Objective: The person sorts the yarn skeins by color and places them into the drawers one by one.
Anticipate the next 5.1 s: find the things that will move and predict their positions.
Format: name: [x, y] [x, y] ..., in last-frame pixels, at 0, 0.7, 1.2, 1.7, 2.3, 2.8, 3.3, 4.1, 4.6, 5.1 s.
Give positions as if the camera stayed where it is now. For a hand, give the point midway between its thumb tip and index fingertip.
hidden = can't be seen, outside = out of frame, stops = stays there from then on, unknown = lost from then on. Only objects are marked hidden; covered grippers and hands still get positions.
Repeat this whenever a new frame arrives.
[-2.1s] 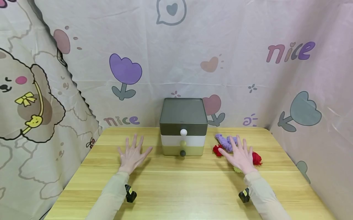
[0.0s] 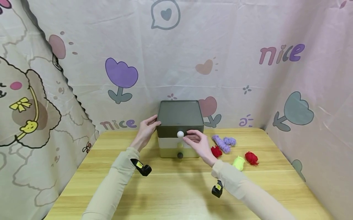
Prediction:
dark gray drawer with white knob: [180, 132] [180, 132] [180, 132] [181, 132] [180, 133] [180, 136] [180, 140] [181, 146] stops
right hand: [182, 137] [178, 136] [177, 136] [177, 136] [177, 137] [177, 141] [177, 145] [177, 152] [177, 155] [176, 156]

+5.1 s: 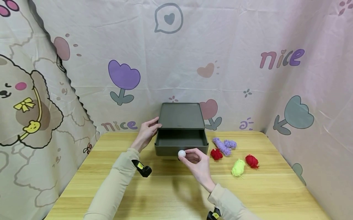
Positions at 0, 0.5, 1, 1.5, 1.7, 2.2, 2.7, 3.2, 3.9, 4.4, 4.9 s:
yellow-green yarn skein: [238, 168] [238, 168] [238, 168] [238, 168] [238, 168] [238, 168] [238, 168] [238, 167] [238, 168] [237, 166] [233, 159]
right hand: [178, 157] [180, 158] [196, 159] [221, 159] [228, 158] [234, 160] [233, 164] [235, 167] [236, 168] [235, 166] [231, 159]

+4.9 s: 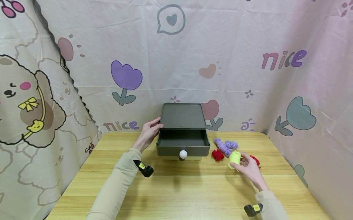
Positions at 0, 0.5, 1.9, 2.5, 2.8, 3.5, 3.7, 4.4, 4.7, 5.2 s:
yellow-green yarn skein: [235, 159] [230, 147] [192, 132] [185, 135] [183, 140] [191, 137] stops
right hand: [232, 159] [227, 146] [188, 131] [179, 133] [180, 130] [186, 130] [192, 129] [203, 132] [202, 140] [191, 154]

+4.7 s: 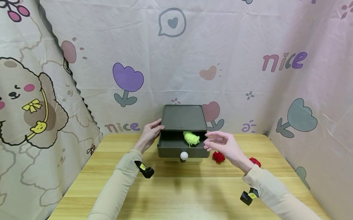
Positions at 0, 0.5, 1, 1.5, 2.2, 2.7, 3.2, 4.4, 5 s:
dark gray drawer with white knob: [184, 152] [184, 152] [184, 152] [184, 152] [184, 152] [184, 152] [184, 151] [184, 141] [184, 138]
right hand: [202, 141] [192, 155] [186, 158] [183, 159] [180, 159] [180, 159] [180, 158] [181, 146] [180, 143]

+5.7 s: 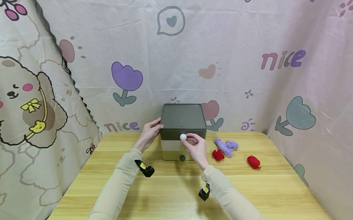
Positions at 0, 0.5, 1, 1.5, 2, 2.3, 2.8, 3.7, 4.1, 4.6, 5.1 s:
white drawer with yellow knob: [182, 145] [182, 145] [182, 145] [182, 145] [182, 145] [182, 145] [183, 146] [183, 146] [182, 147] [183, 150] [183, 154]
right hand: [180, 139] [180, 139] [179, 139] [181, 145] [180, 152] [179, 151] [179, 151] [179, 152] [179, 152] [179, 156] [178, 161]

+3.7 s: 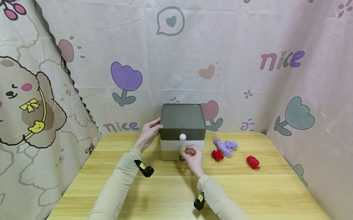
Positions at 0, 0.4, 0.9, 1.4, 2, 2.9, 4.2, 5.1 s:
white drawer with yellow knob: [182, 146] [182, 148] [182, 151] [182, 154] [182, 159] [182, 162] stops
right hand: [178, 152] [178, 153] [178, 156] [178, 161] [178, 166] [178, 170] [189, 171] [215, 159]

